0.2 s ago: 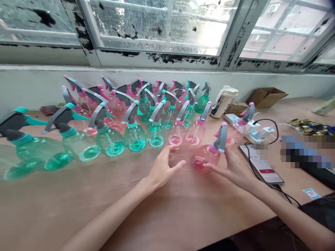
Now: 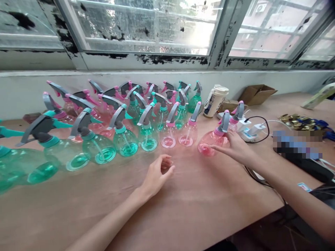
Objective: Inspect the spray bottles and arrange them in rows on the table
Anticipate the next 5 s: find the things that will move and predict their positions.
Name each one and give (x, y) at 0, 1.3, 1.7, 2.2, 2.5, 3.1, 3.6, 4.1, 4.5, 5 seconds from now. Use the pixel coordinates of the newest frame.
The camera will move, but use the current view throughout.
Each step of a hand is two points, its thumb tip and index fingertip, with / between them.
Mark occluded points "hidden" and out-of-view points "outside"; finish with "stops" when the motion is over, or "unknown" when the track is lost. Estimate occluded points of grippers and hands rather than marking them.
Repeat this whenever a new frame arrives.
pink spray bottle with gray trigger: (215, 139) (209, 129) stops
pink spray bottle with gray trigger: (234, 122) (241, 119) (269, 125) (157, 177) (136, 188) (142, 166) (141, 155) stops
left hand: (174, 167)/(171, 160) (171, 161)/(167, 159) (172, 165)/(169, 163) (163, 170)/(156, 151) (146, 169)/(144, 150) (149, 159)/(155, 149) (151, 159)/(156, 146) (151, 160)/(156, 147) (152, 159)/(157, 148) (153, 156)/(154, 157)
right hand: (211, 145)/(216, 135) (223, 123)/(228, 121) (220, 149)/(227, 142) (145, 192)/(147, 175) (137, 217)/(135, 176) (163, 197)/(155, 173) (163, 194)/(157, 171) (163, 188)/(159, 167) stops

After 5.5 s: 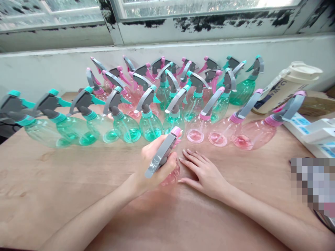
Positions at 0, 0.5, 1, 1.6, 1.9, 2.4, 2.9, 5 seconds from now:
pink spray bottle with gray trigger: (169, 166) (168, 167) (168, 169) (169, 164) (169, 164) (168, 165) (168, 166) (198, 178)
left hand: (174, 153)/(179, 147) (175, 155)/(184, 140) (175, 150)/(177, 151) (177, 150)/(181, 136) (178, 151)/(181, 133) (178, 150)/(178, 145) (175, 150)/(179, 136) (195, 186)/(190, 144)
right hand: (181, 180)/(180, 159) (181, 179)/(180, 159) (181, 179)/(179, 159) (181, 179)/(179, 159) (181, 179)/(179, 159) (181, 179)/(180, 159) (182, 178)/(180, 160) (190, 191)/(195, 165)

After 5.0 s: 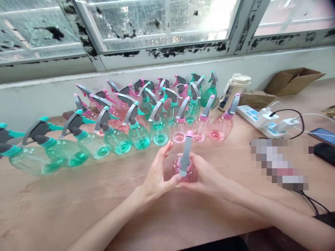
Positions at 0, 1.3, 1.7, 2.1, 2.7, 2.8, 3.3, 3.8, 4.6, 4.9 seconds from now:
pink spray bottle with gray trigger: (181, 166) (244, 121) (244, 124) stops
green spray bottle with gray trigger: (29, 158) (29, 158) (29, 158) (29, 158) (5, 182) outside (88, 205) (167, 163) (168, 160) (166, 158)
left hand: (181, 175)/(172, 143) (171, 164)/(168, 155) (132, 167)/(127, 160) (31, 185)/(23, 184) (20, 167)/(12, 167) (8, 178)/outside (109, 193)/(101, 191) (176, 167)/(164, 146) (176, 156)/(176, 149) (171, 153)/(175, 143)
right hand: (179, 181)/(180, 160) (242, 131)/(253, 112) (216, 159)/(213, 145) (140, 212)/(136, 203) outside (124, 249)/outside (162, 191)/(159, 188) (187, 169)/(182, 161) (183, 165)/(178, 159) (184, 165)/(179, 159)

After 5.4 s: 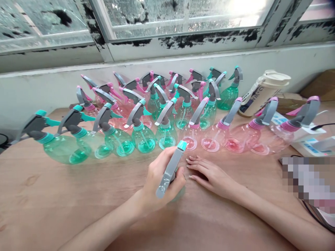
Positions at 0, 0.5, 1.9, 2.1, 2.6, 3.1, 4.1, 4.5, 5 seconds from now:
left hand: (180, 170)/(186, 153) (181, 169)/(186, 152) (180, 168)/(184, 152) (181, 169)/(186, 168) (181, 170)/(184, 150) (181, 168)/(184, 154) (180, 168)/(183, 156) (180, 168)/(182, 155) (181, 167)/(185, 166)

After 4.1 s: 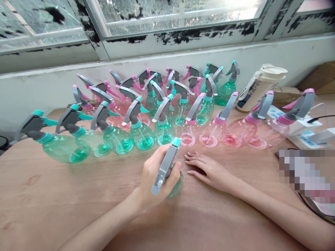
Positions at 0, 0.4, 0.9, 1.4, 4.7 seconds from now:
green spray bottle with gray trigger: (171, 177) (171, 177) (169, 179) (171, 177) (35, 150)
green spray bottle with gray trigger: (61, 146) (61, 146) (61, 146) (61, 146) (125, 191)
left hand: (177, 164)/(179, 151) (177, 163)/(179, 151) (178, 162)/(182, 161) (177, 163)/(177, 153) (138, 182)/(128, 179)

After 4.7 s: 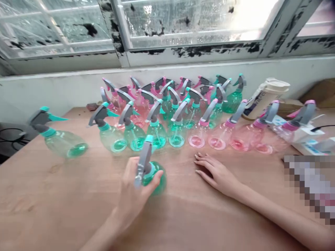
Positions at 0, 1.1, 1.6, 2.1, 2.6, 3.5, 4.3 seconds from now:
green spray bottle with gray trigger: (152, 174) (203, 157) (208, 159) (201, 155) stops
left hand: (158, 172)/(149, 168) (207, 149)/(205, 137) (209, 152)/(211, 143) (201, 148)/(203, 139) (200, 147)/(201, 141) (200, 149)/(201, 139) (202, 149)/(203, 142)

